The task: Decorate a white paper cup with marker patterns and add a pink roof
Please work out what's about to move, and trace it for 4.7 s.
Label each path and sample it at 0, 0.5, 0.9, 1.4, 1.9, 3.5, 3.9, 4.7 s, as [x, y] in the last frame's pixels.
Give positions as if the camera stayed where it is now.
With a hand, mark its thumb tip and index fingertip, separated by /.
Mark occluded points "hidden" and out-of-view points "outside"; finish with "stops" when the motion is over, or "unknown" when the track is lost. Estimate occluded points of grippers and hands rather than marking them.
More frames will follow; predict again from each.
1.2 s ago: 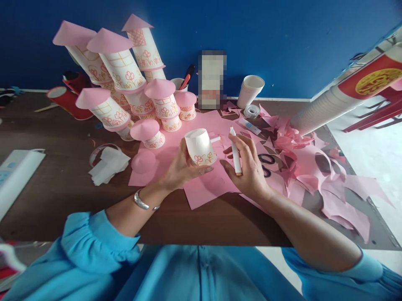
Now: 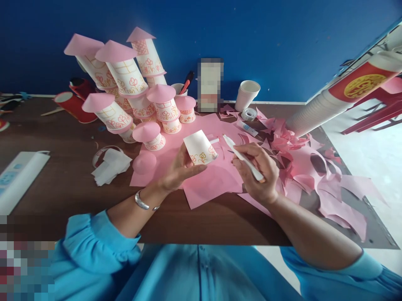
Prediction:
white paper cup with flower drawings: [200, 148] [203, 151] [203, 152] [203, 152] [203, 152] hidden [207, 160] [211, 163]
white marker with orange end: [243, 158] [248, 179] [243, 178] [243, 179] [243, 179] [240, 143] [233, 140] [235, 147]
left hand: [210, 165]/[210, 142] [211, 170]/[215, 138] stops
right hand: [234, 160]/[233, 151] [233, 171]/[228, 175] [229, 172]/[224, 174] [230, 170]/[224, 173] [229, 170]/[225, 173] [232, 152]/[227, 143] [232, 148]/[221, 143] [233, 156]/[232, 142]

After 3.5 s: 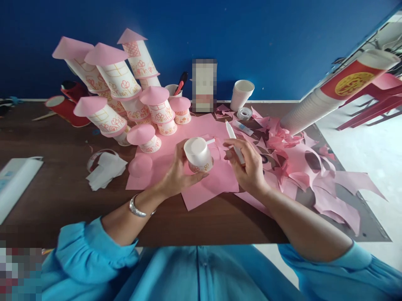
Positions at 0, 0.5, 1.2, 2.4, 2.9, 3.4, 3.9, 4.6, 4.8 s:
white paper cup with flower drawings: hidden [204, 160] [207, 164] [207, 164] [209, 163] [197, 156] [196, 158] stops
white marker with orange end: [235, 143] [228, 140] [230, 147] [227, 154] [235, 150] [243, 157] [239, 187] [232, 190] [231, 190]
right hand: [227, 152]/[222, 144] [228, 149]/[217, 144] [229, 156]/[226, 142] [229, 162]/[222, 148] [232, 158]/[229, 147] [233, 165]/[234, 149] [222, 184]/[219, 179] [214, 178]/[213, 181] [213, 177]/[213, 179]

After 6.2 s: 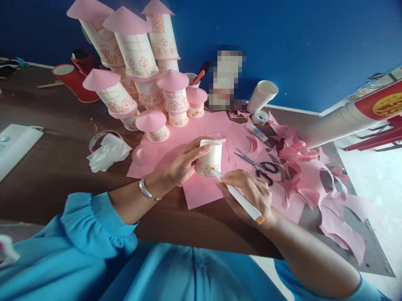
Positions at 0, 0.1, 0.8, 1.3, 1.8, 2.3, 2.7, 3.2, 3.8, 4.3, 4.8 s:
white marker with orange end: [239, 196] [238, 197] [236, 199] [253, 202] [249, 194] [248, 192] [248, 191] [246, 191] [244, 194] stops
left hand: [210, 147]/[221, 143] [209, 147]/[221, 143] [210, 145]/[221, 142] [204, 137]/[218, 135] [206, 141]/[218, 136] [210, 145]/[221, 137] stops
right hand: [219, 179]/[221, 184] [219, 180]/[221, 184] [219, 183]/[220, 191] [228, 184]/[230, 187] [228, 180]/[230, 182] [228, 175]/[229, 177] [228, 174]/[228, 176] [227, 175]/[227, 179] [224, 178]/[225, 182] [224, 180]/[224, 186] [225, 180]/[224, 188]

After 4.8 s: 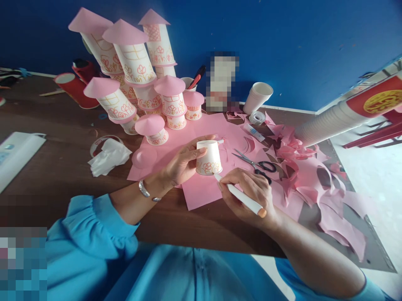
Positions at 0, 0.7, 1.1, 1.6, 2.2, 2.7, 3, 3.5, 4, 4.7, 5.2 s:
white marker with orange end: [240, 195] [246, 189] [258, 191] [251, 190] [252, 192] [250, 192] [250, 192] [246, 192] [242, 192] [241, 193] [240, 196]
right hand: [223, 180]/[222, 187] [225, 182]/[226, 182] [234, 179]/[237, 178] [229, 177]/[231, 179] [230, 178]/[231, 180] [229, 178]/[231, 180] [229, 179]/[230, 181] [225, 179]/[226, 182] [222, 178]/[224, 179] [220, 180]/[222, 183] [221, 182]/[221, 187]

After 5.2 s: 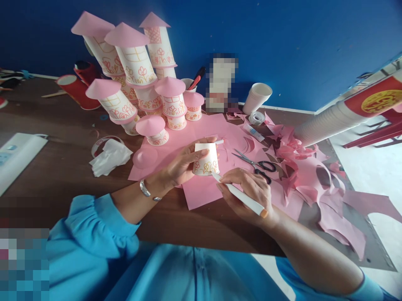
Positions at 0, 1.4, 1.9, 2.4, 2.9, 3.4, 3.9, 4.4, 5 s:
white marker with orange end: [240, 195] [247, 191] [244, 193] [242, 190] [241, 190] [240, 194] [241, 195] [254, 193] [251, 193]
left hand: [210, 150]/[220, 136] [204, 142]/[214, 134] [204, 145]/[216, 137] [207, 149]/[218, 139] [207, 149]/[218, 140] [207, 149]/[218, 139] [207, 149]/[217, 138] [202, 143]/[214, 138] [204, 144]/[212, 128]
right hand: [221, 181]/[221, 186] [226, 179]/[228, 181] [224, 180]/[225, 181] [223, 178]/[225, 179] [222, 178]/[224, 180] [221, 180]/[223, 184] [223, 181]/[224, 187] [231, 181]/[233, 183] [229, 179]/[230, 182]

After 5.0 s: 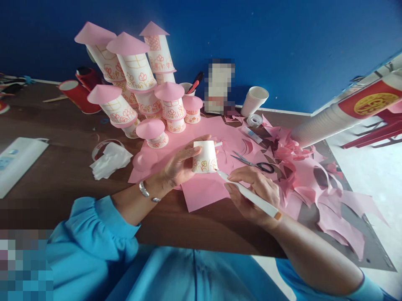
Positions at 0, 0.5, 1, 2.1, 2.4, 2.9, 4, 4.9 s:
white paper cup with flower drawings: [205, 157] [206, 158] [208, 164] [210, 148] [212, 152] [217, 153] [218, 157] [213, 152]
white marker with orange end: [249, 194] [250, 179] [234, 164] [250, 157] [249, 157] [247, 157] [250, 159] [254, 157]
left hand: [203, 146]/[210, 131] [205, 149]/[213, 132] [208, 154]/[216, 142] [216, 167]/[214, 145] [207, 165]/[221, 152] [218, 174]/[219, 146] [217, 177]/[226, 158] [216, 173]/[222, 153]
right hand: [228, 181]/[228, 183] [234, 173]/[228, 169] [211, 182]/[220, 153] [223, 169]/[240, 142] [217, 175]/[238, 142] [223, 170]/[237, 142] [217, 177]/[240, 142] [226, 170]/[250, 138]

